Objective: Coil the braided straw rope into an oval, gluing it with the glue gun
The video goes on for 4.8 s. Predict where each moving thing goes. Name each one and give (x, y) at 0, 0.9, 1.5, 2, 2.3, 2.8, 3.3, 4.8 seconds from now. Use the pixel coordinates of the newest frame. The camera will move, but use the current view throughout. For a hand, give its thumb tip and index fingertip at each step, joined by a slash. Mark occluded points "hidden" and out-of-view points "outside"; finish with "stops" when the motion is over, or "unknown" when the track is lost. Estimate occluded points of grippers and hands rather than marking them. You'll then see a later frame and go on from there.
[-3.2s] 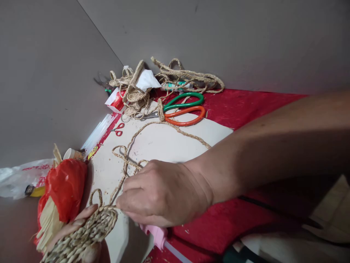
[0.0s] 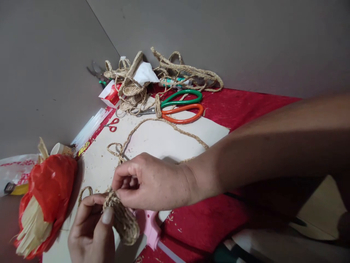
braided straw rope with oval coil: (121, 218) (112, 217) (103, 198) (108, 194) (109, 195) (115, 190) (110, 204) (85, 197)
pink glue gun: (149, 223) (149, 223) (149, 223) (149, 223) (149, 223) (149, 223) (149, 223) (123, 188)
left hand: (111, 204)/(102, 202) (103, 197)/(99, 201) (85, 201)/(93, 195) (104, 203)/(99, 203) (109, 202)/(103, 207) (114, 203)/(108, 202) (113, 198)/(108, 187) (79, 194)/(83, 188)
right hand: (120, 196)/(119, 200) (123, 207)/(114, 210) (121, 195)/(100, 179) (123, 189)/(109, 181) (125, 190)/(109, 185) (127, 186)/(113, 182) (125, 200)/(109, 198) (122, 217)/(134, 196)

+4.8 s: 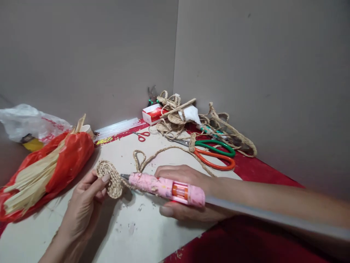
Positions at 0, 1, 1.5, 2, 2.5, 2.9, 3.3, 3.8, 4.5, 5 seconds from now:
braided straw rope with oval coil: (110, 179) (122, 186) (126, 193) (126, 194) (124, 193) (123, 192) (122, 191) (121, 189) (120, 188) (118, 186)
pink glue gun: (166, 189) (165, 197) (164, 193) (165, 193) (165, 195) (165, 198) (166, 200) (167, 203) (168, 209) (168, 213)
left hand: (110, 174)/(109, 170) (125, 185)/(120, 180) (127, 189)/(130, 178) (128, 190)/(126, 188) (123, 193)/(119, 189) (122, 191)/(118, 188) (120, 190)/(114, 185) (118, 188)/(112, 183) (117, 188)/(112, 178) (115, 188)/(110, 182)
right hand: (163, 215)/(175, 203) (157, 213)/(169, 206) (154, 206)/(172, 202) (154, 206)/(170, 203) (156, 208)/(169, 205) (158, 211)/(169, 208) (158, 214)/(172, 211) (160, 219)/(170, 212) (165, 225)/(172, 216) (171, 225)/(180, 217)

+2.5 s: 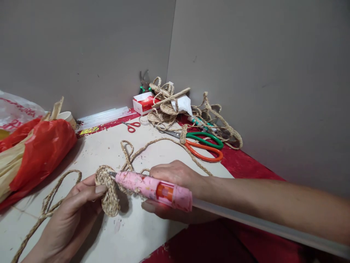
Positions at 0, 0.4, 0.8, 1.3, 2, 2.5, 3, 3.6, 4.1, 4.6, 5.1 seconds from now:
braided straw rope with oval coil: (108, 190) (107, 189) (106, 187) (105, 185) (103, 184) (101, 182) (79, 176) (113, 188) (114, 189) (117, 189) (118, 190)
pink glue gun: (155, 190) (155, 193) (155, 195) (156, 199) (157, 204) (157, 208) (151, 219) (167, 231) stops
left hand: (107, 190)/(102, 186) (106, 188)/(101, 185) (103, 187)/(97, 182) (101, 184)/(94, 178) (100, 184)/(95, 174) (98, 184)/(92, 177) (82, 175)/(76, 175) (114, 189)/(107, 171) (116, 188)/(110, 176) (120, 187)/(113, 177) (120, 189)/(114, 178)
right hand: (144, 206)/(158, 201) (146, 208)/(159, 204) (146, 212)/(162, 207) (149, 217)/(159, 208) (154, 221)/(161, 211) (160, 221)/(170, 212) (171, 228)/(164, 209) (143, 192)/(121, 170) (142, 199)/(124, 182) (142, 202)/(128, 186) (142, 201)/(127, 188)

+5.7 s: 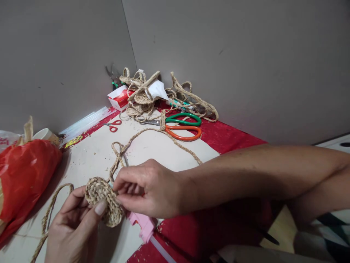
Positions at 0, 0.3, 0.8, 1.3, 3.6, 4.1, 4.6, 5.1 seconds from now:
braided straw rope with oval coil: (104, 201) (104, 200) (105, 204) (108, 208) (110, 212) (114, 212) (113, 202) (107, 205)
left hand: (104, 201)/(95, 188) (103, 200)/(92, 193) (111, 206)/(99, 193) (116, 211)/(103, 200) unknown
right hand: (120, 199)/(120, 199) (114, 207)/(119, 198) (118, 211)/(119, 204) (123, 207)/(123, 209) (126, 206)/(127, 212) (131, 205)/(144, 214) (126, 196)/(133, 203) (123, 208)/(128, 205)

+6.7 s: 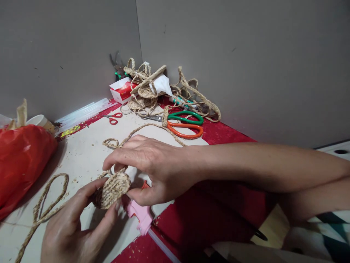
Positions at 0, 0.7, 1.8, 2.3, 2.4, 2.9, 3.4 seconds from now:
braided straw rope with oval coil: (112, 190) (110, 188) (114, 200) (110, 195) (109, 199) (116, 201) (111, 197)
left hand: (114, 201)/(105, 183) (117, 199)/(103, 186) (122, 211)/(107, 179) (116, 201)/(108, 193) (113, 204)/(109, 195) (124, 207)/(119, 205) (117, 205)/(114, 189)
right hand: (129, 187)/(106, 171) (122, 198)/(134, 194) (131, 202)/(139, 208) (122, 196)/(129, 199) (122, 198)/(129, 202) (127, 201)/(136, 206) (127, 197)/(137, 206)

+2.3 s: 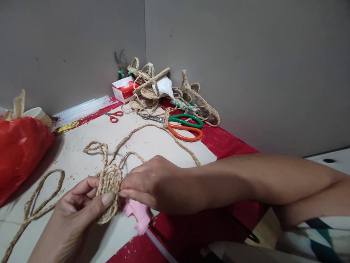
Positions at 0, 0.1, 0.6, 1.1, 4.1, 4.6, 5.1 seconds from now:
braided straw rope with oval coil: (109, 193) (107, 197) (114, 199) (110, 194) (104, 194) (106, 192) (107, 189)
left hand: (115, 199)/(106, 191) (112, 201)/(107, 193) (122, 205)/(116, 203) (116, 203)/(112, 187) (82, 189)/(76, 185) (86, 181)/(90, 180) (94, 180)/(94, 183)
right hand: (121, 194)/(128, 198) (121, 196)/(127, 200) (126, 199)/(134, 205) (126, 195)/(135, 204) (123, 192)/(114, 192) (126, 189)/(117, 190) (125, 186)/(119, 186)

